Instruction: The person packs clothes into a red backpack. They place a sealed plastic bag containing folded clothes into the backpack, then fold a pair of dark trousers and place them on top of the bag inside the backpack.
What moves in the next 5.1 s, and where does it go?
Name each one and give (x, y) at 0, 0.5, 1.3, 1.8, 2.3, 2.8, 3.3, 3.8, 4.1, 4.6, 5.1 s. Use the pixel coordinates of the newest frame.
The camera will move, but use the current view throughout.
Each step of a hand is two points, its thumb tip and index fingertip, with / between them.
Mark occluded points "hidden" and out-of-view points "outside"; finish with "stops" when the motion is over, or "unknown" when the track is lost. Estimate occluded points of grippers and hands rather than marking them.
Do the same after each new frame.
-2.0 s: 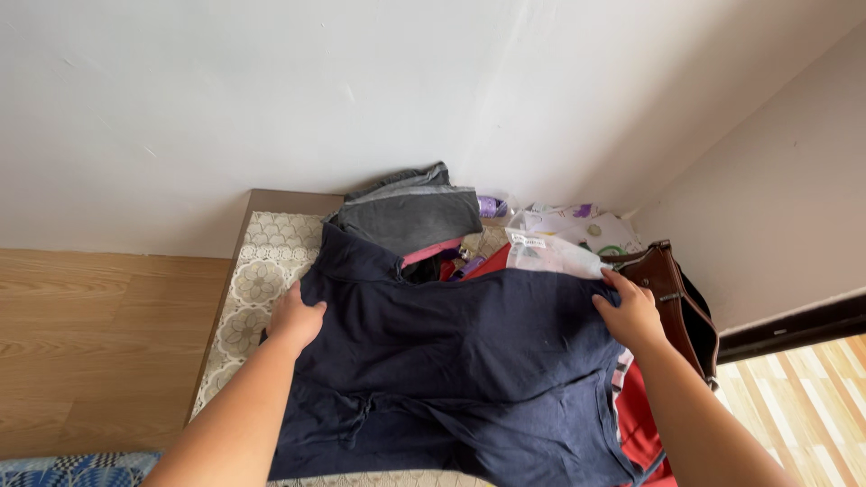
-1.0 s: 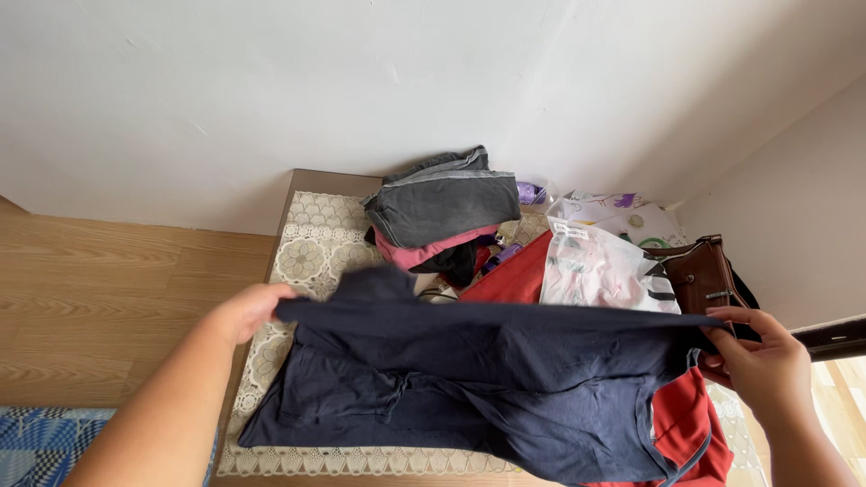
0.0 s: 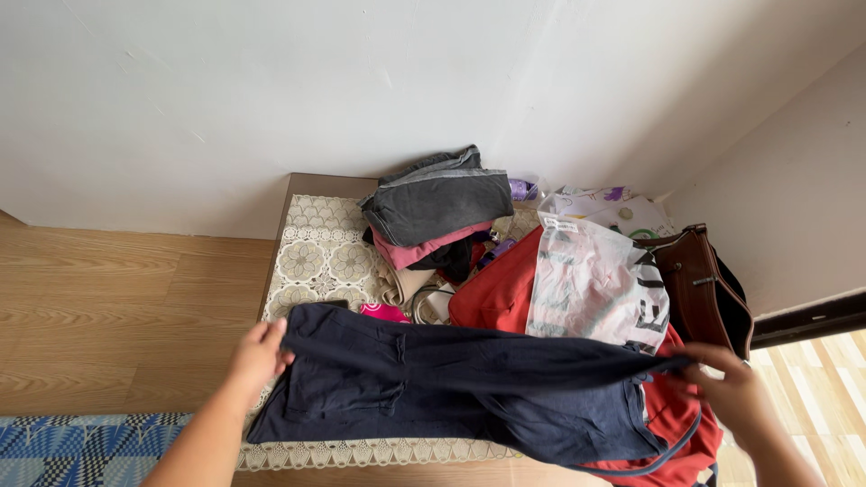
navy blue garment: (460, 383) (465, 391) (459, 384) (455, 381) (456, 383) (448, 377) (443, 376) (561, 330) (650, 361) (651, 369) (543, 330)
left hand: (282, 320)/(287, 331) (276, 364)/(274, 367) (270, 309)/(271, 306) (273, 326)/(258, 315) (311, 372)/(275, 370) (302, 369)/(275, 366) (306, 325)/(327, 315) (371, 246)/(407, 217) (477, 297)/(462, 255) (464, 290)/(464, 274) (499, 296)/(496, 289)
right hand: (690, 368)/(678, 348) (693, 429)/(680, 403) (707, 353)/(703, 348) (671, 352)/(665, 341) (630, 397)/(650, 394) (604, 389)/(639, 364) (600, 385)/(615, 372) outside/(857, 408) outside outside (629, 330)/(619, 310)

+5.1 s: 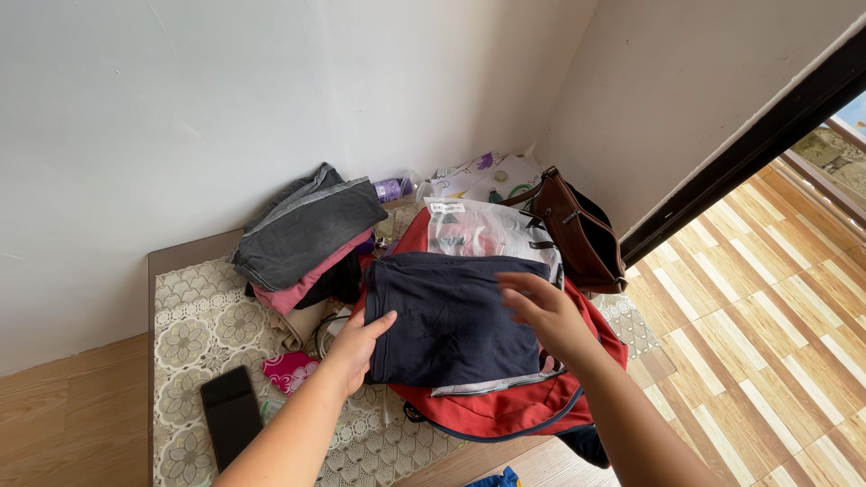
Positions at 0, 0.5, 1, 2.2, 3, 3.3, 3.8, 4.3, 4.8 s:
navy blue garment: (453, 322) (446, 322) (456, 320) (418, 317) (417, 322) (415, 324) (380, 333) (402, 343) (475, 307)
left hand: (390, 309)/(394, 301) (367, 327)/(343, 297) (453, 341)/(448, 293) (371, 294)/(385, 290) (425, 335)/(415, 294) (423, 347)/(401, 295) (329, 299)/(389, 303) (324, 300)/(395, 299) (342, 300)/(330, 271)
right hand: (507, 298)/(497, 281) (530, 286)/(536, 271) (523, 323)/(532, 313) (427, 318)/(424, 271) (432, 339)/(426, 294) (439, 319)/(456, 276) (363, 349)/(377, 294) (445, 307)/(437, 307) (500, 329)/(501, 302)

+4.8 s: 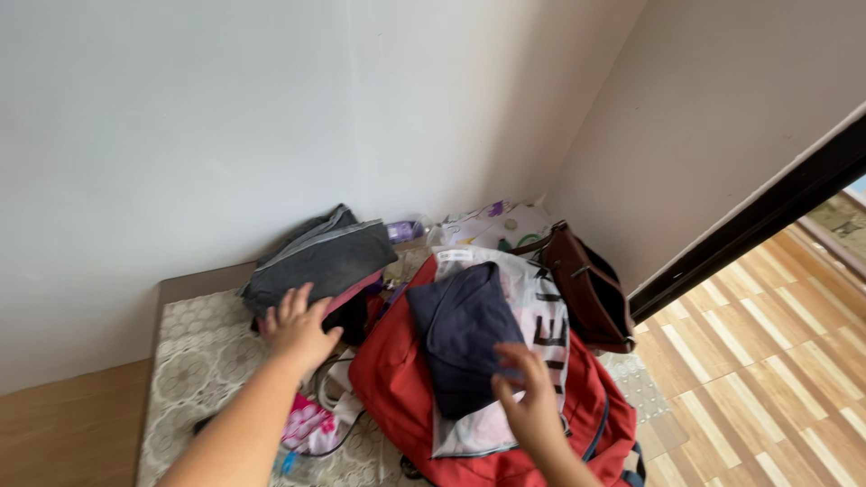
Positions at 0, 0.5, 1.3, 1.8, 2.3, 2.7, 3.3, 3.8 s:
grey denim shorts: (319, 264) (312, 269) (299, 450) (275, 435) (261, 474) (276, 394) (247, 445) (260, 321)
left hand: (336, 333)/(326, 302) (290, 316)/(284, 299) (316, 322)/(298, 281) (217, 356)/(186, 303) (51, 360)/(217, 293) (100, 347)/(85, 281) (3, 346)/(126, 333) outside/(20, 290)
right hand: (497, 377)/(500, 349) (477, 394)/(471, 371) (345, 430)/(347, 361) (439, 332)/(425, 301) (353, 307)/(331, 235) (455, 218)/(413, 207) (484, 239)/(426, 247) (483, 186)/(460, 190)

